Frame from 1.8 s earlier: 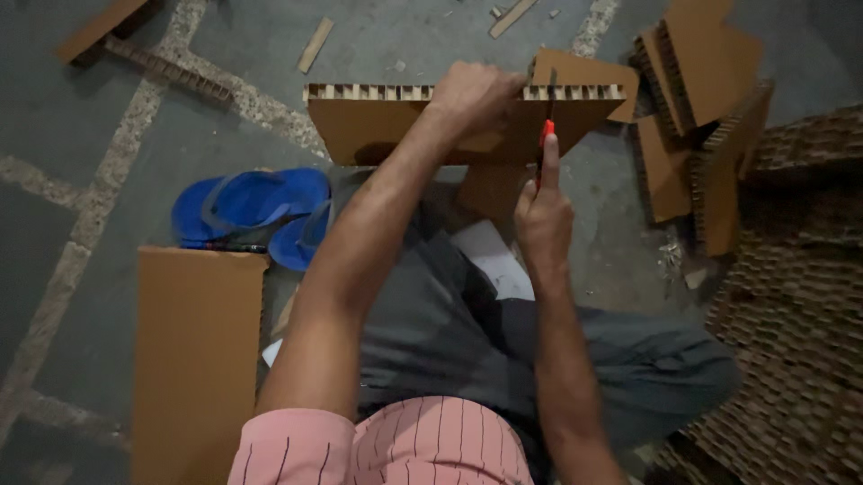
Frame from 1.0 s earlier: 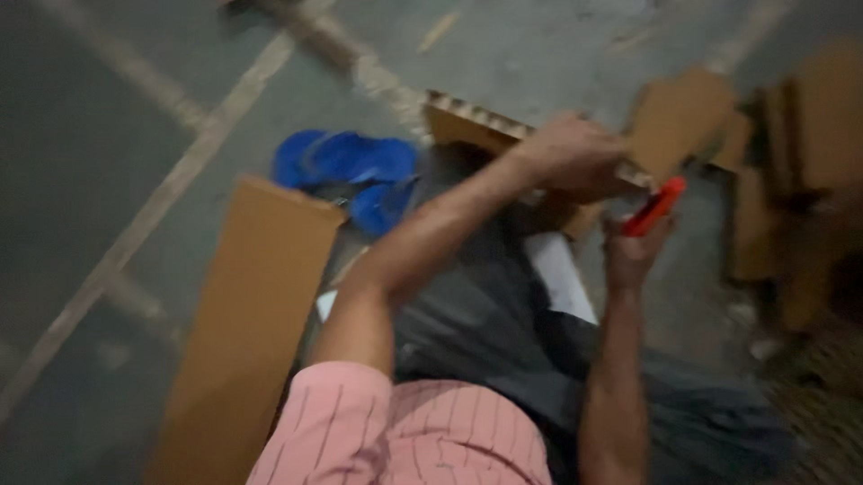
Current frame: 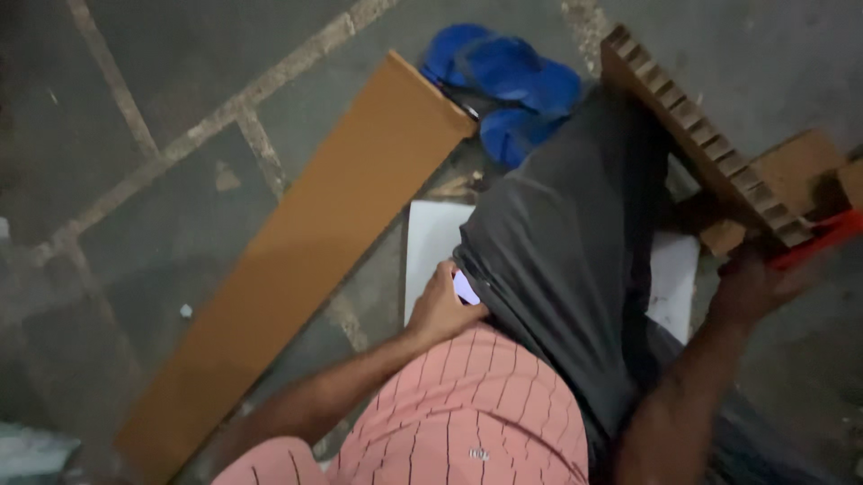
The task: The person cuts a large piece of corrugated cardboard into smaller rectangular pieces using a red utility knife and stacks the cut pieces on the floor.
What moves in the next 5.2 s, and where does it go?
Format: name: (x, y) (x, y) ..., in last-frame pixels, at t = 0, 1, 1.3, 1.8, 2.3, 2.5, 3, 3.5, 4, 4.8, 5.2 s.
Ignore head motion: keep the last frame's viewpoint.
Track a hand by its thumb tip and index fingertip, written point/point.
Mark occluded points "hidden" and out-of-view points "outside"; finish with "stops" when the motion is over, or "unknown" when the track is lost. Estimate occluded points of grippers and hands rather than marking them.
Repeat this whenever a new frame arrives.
red utility knife: (823, 240) hidden hidden hidden (784, 274) (783, 276) (779, 276) (781, 275) (798, 254) outside outside
black smartphone: (467, 287) (406, 284) (390, 258) (423, 254) (426, 255) (427, 262) (430, 240) (428, 244) (439, 225) (453, 225) (453, 225)
short honeycomb cardboard panel: (701, 151) (691, 95) (675, 83) (699, 123) (710, 147) (713, 147) (708, 156) (709, 155) (699, 149) (746, 181) (806, 168)
left hand: (490, 304)/(455, 266) (376, 314)/(369, 266) (374, 300)/(349, 259) (403, 294)/(385, 245) (404, 294)/(388, 244) (398, 291)/(399, 240) (392, 219)/(400, 180) (431, 256)/(396, 228) (462, 245)/(419, 199) (630, 201)/(679, 153) (845, 175)/outside
right hand: (761, 237)/(773, 227) (753, 251)/(734, 257) (745, 253)/(730, 260) (759, 253)/(744, 256) (756, 261)/(752, 258) (759, 262)/(753, 262) (756, 263)/(744, 266) (756, 265)/(749, 265) (754, 246)/(794, 223) (853, 277)/outside (858, 346)/outside

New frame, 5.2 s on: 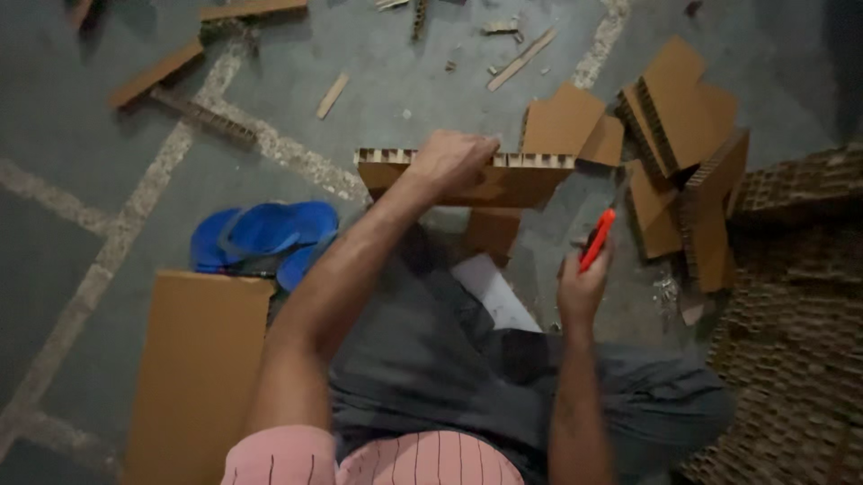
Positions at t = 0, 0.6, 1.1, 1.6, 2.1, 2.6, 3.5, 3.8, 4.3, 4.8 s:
red utility knife: (597, 238) (533, 204) (537, 194) (539, 238) (587, 242) (541, 194) (530, 259) (531, 281) (549, 283) (549, 283)
short honeycomb cardboard panel: (465, 178) (491, 177) (494, 180) (461, 177) (531, 168) (528, 171) (492, 163) (468, 125) (473, 137) (455, 139)
rectangular cardboard piece: hidden hidden hidden hidden hidden hidden (579, 156) (579, 156) (540, 104) (542, 96)
left hand: (484, 171)/(489, 150) (501, 168)/(510, 152) (520, 155)/(517, 153) (522, 173)/(515, 165) (495, 169)/(502, 154) (506, 163)/(515, 145) (496, 148)/(509, 103) (429, 120)/(414, 109) (456, 151)/(446, 129) (456, 126)/(442, 117)
right hand: (573, 251)/(599, 225) (515, 242)/(540, 203) (488, 233)/(544, 197) (539, 246)/(558, 223) (564, 258)/(603, 230) (527, 231)/(552, 194) (524, 286)/(536, 247) (542, 259)/(562, 239) (538, 153)/(570, 145) (578, 151)/(589, 126)

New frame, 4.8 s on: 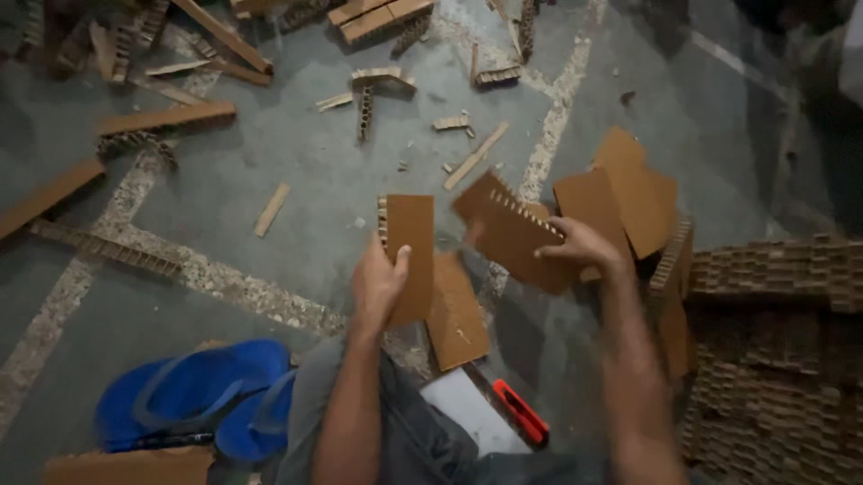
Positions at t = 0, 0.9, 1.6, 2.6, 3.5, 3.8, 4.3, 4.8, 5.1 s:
short honeycomb cardboard panel: (407, 256) (392, 154) hidden hidden hidden hidden hidden hidden hidden
stack of cut cardboard pieces: hidden hidden (398, 168) (398, 171) (442, 190) (327, 144) (379, 196) (445, 200) (442, 189)
rectangular cardboard piece: (591, 209) (591, 209) (591, 209) (681, 256) (588, 223) (584, 205) (495, 224) hidden hidden
rectangular cardboard piece: (512, 236) (485, 195) hidden hidden hidden hidden hidden hidden hidden
left hand: (408, 244)/(389, 230) (404, 174)/(381, 152) (412, 215)/(387, 155) (405, 216)/(389, 155) (439, 233)/(440, 173) (352, 190)/(313, 139) (392, 237)/(374, 173) (447, 208)/(402, 171) (466, 209)/(422, 163)
right hand: (533, 251)/(537, 218) (504, 223)/(547, 188) (526, 229)/(533, 210) (671, 264)/(729, 264) (588, 242)/(623, 206) (574, 230)/(625, 181) (510, 279)/(522, 212) (460, 218)/(497, 184) (489, 227)/(488, 215)

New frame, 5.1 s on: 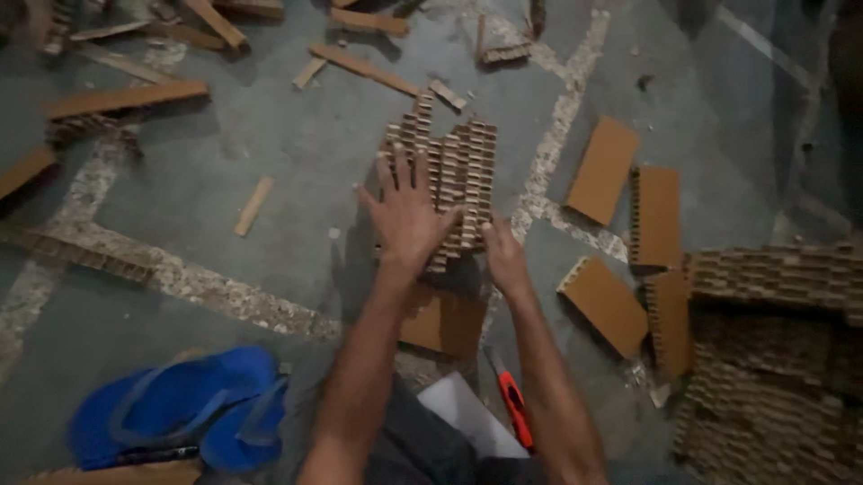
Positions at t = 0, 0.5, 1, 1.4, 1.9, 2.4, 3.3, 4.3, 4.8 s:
stack of cut cardboard pieces: (438, 182) (435, 181) (429, 176) (429, 179) (432, 176) (434, 187) (477, 187) (550, 194) (552, 200)
rectangular cardboard piece: (605, 306) (605, 306) (626, 322) (660, 334) (670, 227) (611, 174) hidden hidden hidden
rectangular cardboard piece: (601, 170) (601, 170) (601, 170) (601, 170) (601, 170) (598, 134) hidden hidden hidden
left hand: (463, 206)/(418, 150) (472, 219)/(429, 157) (464, 210)/(422, 150) (466, 216)/(423, 153) (469, 217)/(425, 153) (473, 218)/(426, 158) (421, 176)/(384, 172) (480, 221)/(462, 151) (478, 237)/(461, 169)
right hand: (486, 224)/(485, 208) (505, 262)/(514, 238) (615, 320)/(623, 308) (645, 347)/(674, 327) (650, 236)/(674, 233) (592, 183)/(596, 183) (552, 187)/(577, 171) (560, 236)/(589, 215) (557, 246)/(582, 228)

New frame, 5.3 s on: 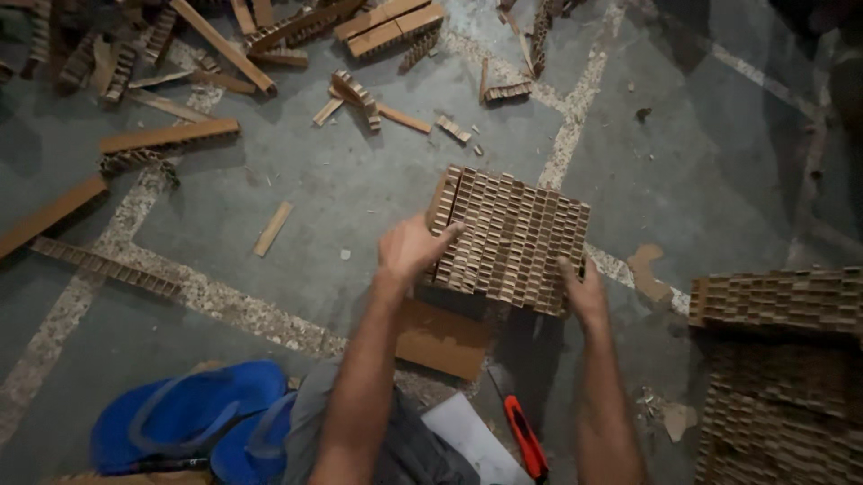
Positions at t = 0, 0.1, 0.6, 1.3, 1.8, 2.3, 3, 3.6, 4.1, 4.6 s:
red utility knife: (523, 434) (523, 434) (523, 434) (523, 434) (523, 434) (523, 434) (523, 434) (489, 360) (498, 354) (509, 355)
stack of cut cardboard pieces: (510, 240) (509, 243) (548, 224) (524, 249) (687, 330) (737, 363) (780, 364) hidden hidden hidden
left hand: (462, 230)/(434, 222) (471, 239)/(440, 227) (459, 254)/(454, 200) (490, 245)/(461, 259) (606, 310)/(606, 321) (669, 349)/(653, 351) (584, 367)/(575, 344) outside outside outside
right hand: (562, 261)/(573, 254) (551, 261)/(552, 263) (555, 289)/(584, 263) (582, 287)/(584, 284) (762, 392)/(804, 364) (788, 420)/(835, 398) (794, 393)/(844, 393) (453, 385)/(468, 347) (488, 374)/(510, 343) (507, 359)/(523, 348)

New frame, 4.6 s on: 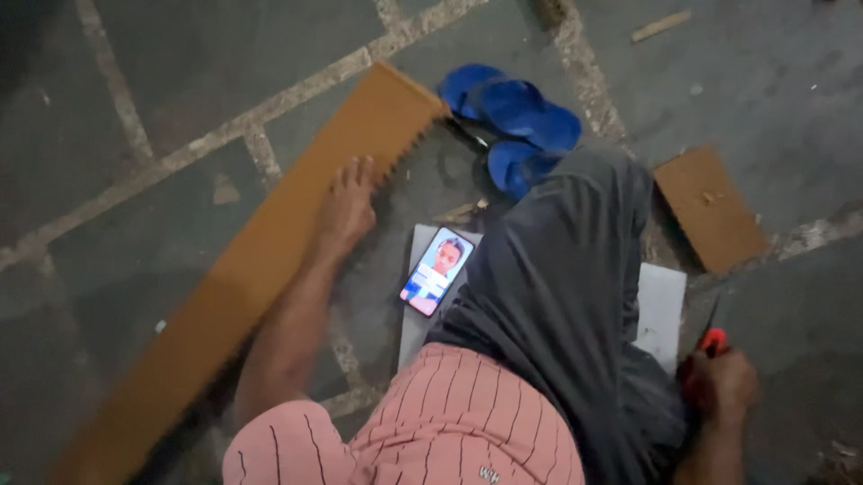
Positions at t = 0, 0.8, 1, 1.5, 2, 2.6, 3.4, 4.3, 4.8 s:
red utility knife: (707, 350) (749, 276) (755, 286) (748, 248) (786, 308) outside (826, 352) (833, 361) outside
long honeycomb cardboard strip: (243, 290) (422, 52) outside outside outside (657, 7) (608, 19) (564, 15) (610, 24)
left hand: (364, 201)/(365, 157) outside outside (738, 69)/(745, 22) (838, 94)/(842, 56) (667, 218)/(707, 217) (734, 160)/(770, 165) (829, 197)/(851, 176) (843, 195)/(855, 181)
right hand: (695, 353)/(718, 361) (708, 285)/(762, 279) (713, 285)/(764, 280) (721, 271)/(752, 239) (738, 292)/(777, 302) (839, 357)/(826, 318) (814, 317)/(787, 312) (776, 346)/(855, 346) (794, 347)/outside

